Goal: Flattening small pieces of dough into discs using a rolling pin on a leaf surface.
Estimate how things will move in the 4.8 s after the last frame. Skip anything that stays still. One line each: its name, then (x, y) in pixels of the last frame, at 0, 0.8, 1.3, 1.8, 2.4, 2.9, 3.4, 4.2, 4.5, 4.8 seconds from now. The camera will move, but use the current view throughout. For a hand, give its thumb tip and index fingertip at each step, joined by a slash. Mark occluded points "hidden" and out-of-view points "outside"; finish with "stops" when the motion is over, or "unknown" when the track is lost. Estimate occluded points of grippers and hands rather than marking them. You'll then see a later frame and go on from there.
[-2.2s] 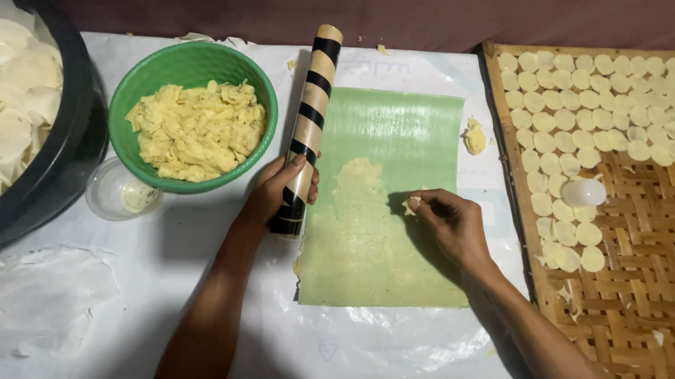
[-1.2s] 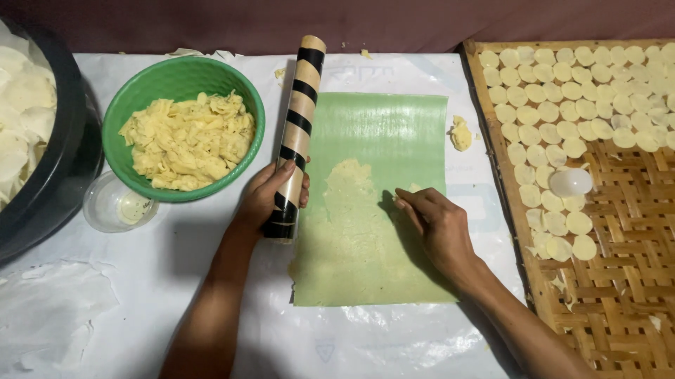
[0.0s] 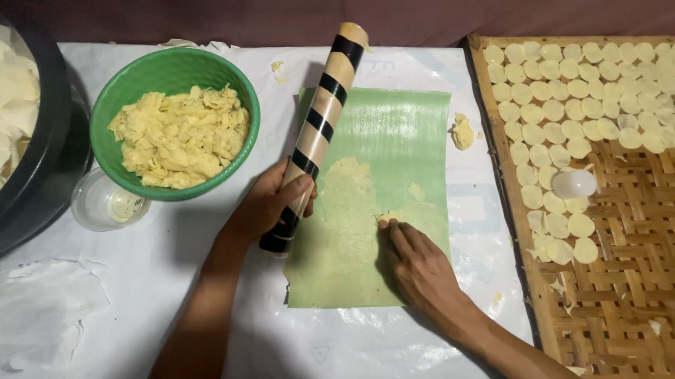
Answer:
black-striped rolling pin: (314, 138) (366, 217) (366, 225) (369, 229) (364, 232) (365, 185) (365, 174) (360, 154) (362, 143) (356, 141)
small scrap of yellow dough: (386, 219) hidden hidden (380, 204) (380, 204) hidden hidden hidden hidden hidden
left hand: (309, 179)/(313, 178) (356, 243)/(353, 203) (362, 249)/(345, 201) (369, 260)/(348, 207) (367, 252)/(346, 202) (369, 150)/(345, 106) (370, 135)/(346, 92) (367, 85)/(334, 51) (373, 140)/(361, 129) (357, 155)/(357, 119)
right hand: (383, 254)/(380, 222) (449, 237)/(437, 229) (406, 226)/(406, 189) (405, 250)/(414, 205) (399, 258)/(409, 211) (398, 159)/(410, 122) (397, 139)/(409, 104) (407, 91)/(421, 65) (425, 59)/(429, 52) (421, 78)/(413, 85)

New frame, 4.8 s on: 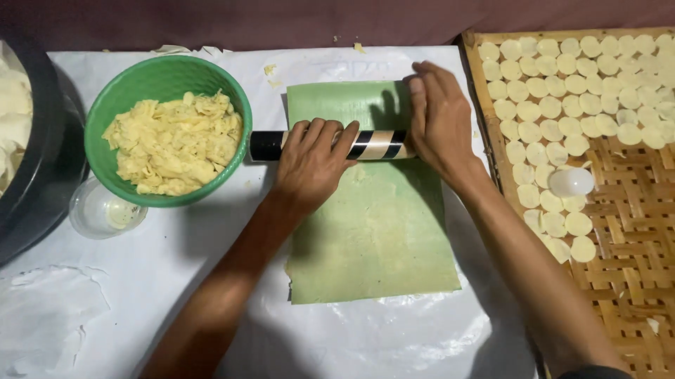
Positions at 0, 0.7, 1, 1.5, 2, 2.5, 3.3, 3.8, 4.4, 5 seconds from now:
black-striped rolling pin: (353, 145) (351, 168) (355, 163) (355, 160) (352, 161) (353, 161) (352, 163) (339, 175) (281, 204) (279, 217)
lump of yellow dough: (455, 127) (455, 127) (455, 127) (455, 127) (463, 124) (454, 148) stops
left hand: (355, 159)/(354, 124) (361, 133)/(337, 100) (360, 125)/(331, 90) (357, 124)/(323, 92) (354, 125)/(323, 96) (350, 124)/(323, 95) (350, 127)/(327, 96) (309, 202)/(301, 168) (254, 241)/(248, 214) (302, 224)/(280, 188)
right hand: (417, 81)/(409, 88) (389, 123)/(394, 97) (439, 85)/(439, 82) (457, 145)/(452, 150) (471, 163)/(469, 128) (489, 168)/(483, 167) (330, 218)/(324, 206) (330, 225)/(322, 208) (329, 166)/(324, 153) (313, 199)/(316, 153)

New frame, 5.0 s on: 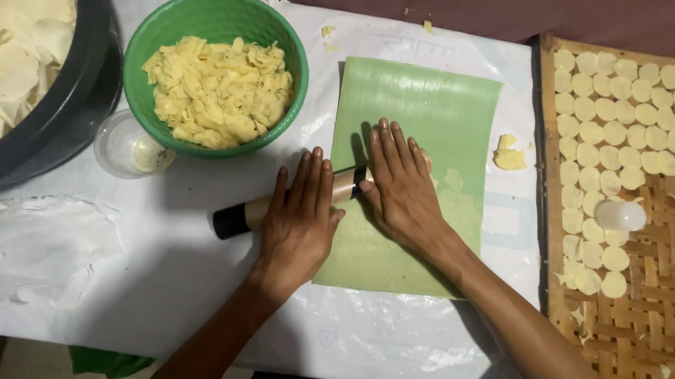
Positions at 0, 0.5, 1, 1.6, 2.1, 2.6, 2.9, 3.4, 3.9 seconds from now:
black-striped rolling pin: (321, 194) (322, 198) (325, 207) (316, 177) (311, 176) (309, 171) (313, 175) (294, 217) (297, 228)
left hand: (343, 205)/(329, 163) (347, 223)/(331, 175) (362, 249)/(339, 195) (364, 181)/(343, 144) (358, 176)/(337, 143) (353, 171)/(336, 140) (346, 186)/(343, 148) (331, 213)/(337, 180) (317, 241)/(340, 207)
right hand: (359, 181)/(371, 133) (366, 197)/(371, 149) (380, 223)/(381, 178) (504, 133)/(505, 132) (528, 128)/(522, 131) (362, 194)/(358, 190) (358, 222)/(354, 206) (400, 204)/(393, 195) (361, 212)/(368, 158)

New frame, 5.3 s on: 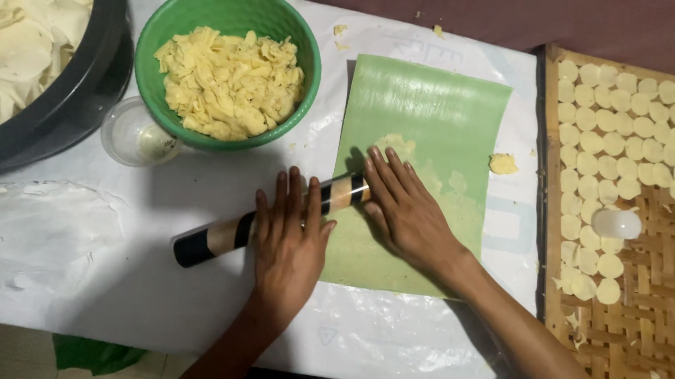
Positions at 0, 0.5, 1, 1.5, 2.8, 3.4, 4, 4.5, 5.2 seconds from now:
black-striped rolling pin: (286, 217) (290, 255) (288, 222) (276, 212) (294, 219) (286, 213) (294, 213) (297, 211) (341, 165)
green leaf sheet: (411, 177) (411, 177) (411, 177) (411, 177) (411, 177) (411, 177) (411, 177) (414, 221) (415, 216)
lump of yellow dough: (503, 163) (503, 163) (503, 163) (503, 163) (503, 163) (503, 163) (503, 163) (516, 189) (534, 225)
left hand: (335, 222)/(315, 179) (335, 244)/(335, 212) (325, 186)/(293, 146) (318, 194)/(281, 156) (353, 215)/(323, 171) (339, 193)/(312, 149) (342, 185)/(305, 151) (330, 208)/(305, 182) (346, 126)/(366, 138)
right hand: (365, 207)/(366, 159) (390, 212)/(384, 173) (342, 181)/(341, 137) (328, 150)/(331, 113) (360, 197)/(366, 150) (348, 170)/(351, 127) (352, 144)/(365, 96) (455, 117)/(462, 116) (546, 251)/(533, 240)

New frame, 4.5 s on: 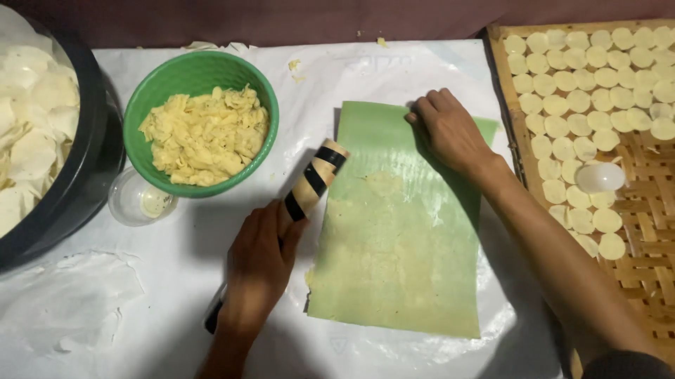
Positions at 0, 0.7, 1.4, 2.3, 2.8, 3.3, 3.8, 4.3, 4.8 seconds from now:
black-striped rolling pin: (277, 234) (308, 185) (302, 187) (298, 184) stops
lump of yellow dough: (478, 169) (511, 198) (488, 177) (484, 185) (484, 185) (487, 181) (490, 177) (493, 184) (472, 208)
left hand: (306, 225)/(281, 207) (302, 150)/(326, 156) (292, 146)/(317, 169) (299, 150)/(320, 159) (299, 148)/(321, 162) (301, 145)/(322, 153) (300, 147)/(321, 154) (297, 146)/(320, 156) (297, 143)/(316, 161)
right hand: (408, 117)/(415, 114) (529, 221)/(517, 213) (501, 194)/(489, 188) (384, 205)/(385, 201) (387, 232)/(378, 216) (479, 201)/(483, 190) (484, 193)/(481, 187) (491, 202)/(484, 197) (451, 205)/(449, 185)

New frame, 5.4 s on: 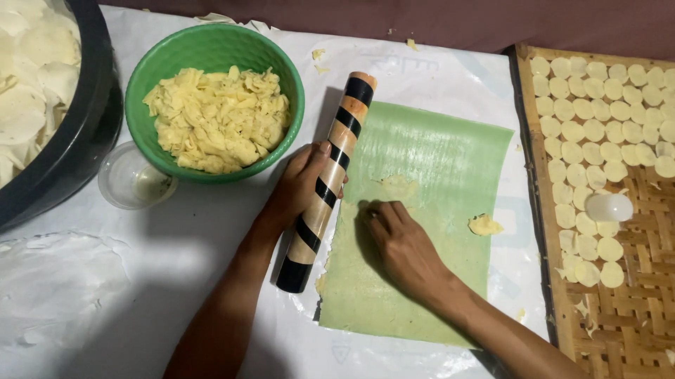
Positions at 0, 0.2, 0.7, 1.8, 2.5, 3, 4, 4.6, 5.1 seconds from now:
black-striped rolling pin: (327, 182) (341, 198) (300, 282) (291, 234) (343, 230) (346, 259) (347, 271) (348, 270) (431, 257)
green leaf sheet: (416, 223) (416, 223) (416, 223) (416, 223) (416, 223) (416, 223) (416, 223) (416, 223) (400, 229)
lump of yellow dough: (485, 225) (485, 225) (485, 225) (485, 225) (485, 225) (485, 225) (489, 228) (467, 241) (482, 235)
left hand: (328, 144)/(339, 166) (365, 178)/(352, 167) (342, 276)/(334, 239) (332, 229)/(325, 195) (398, 212)/(378, 169) (413, 280)/(393, 223) (357, 278)/(390, 246) (376, 278)/(390, 243) (440, 267)/(480, 249)
right hand: (370, 236)/(366, 228) (365, 251)/(363, 228) (399, 263)/(397, 230) (465, 167)/(444, 135) (428, 206)/(419, 170) (435, 264)/(434, 223) (512, 229)/(506, 224) (475, 246)/(468, 223) (495, 168)/(513, 135)

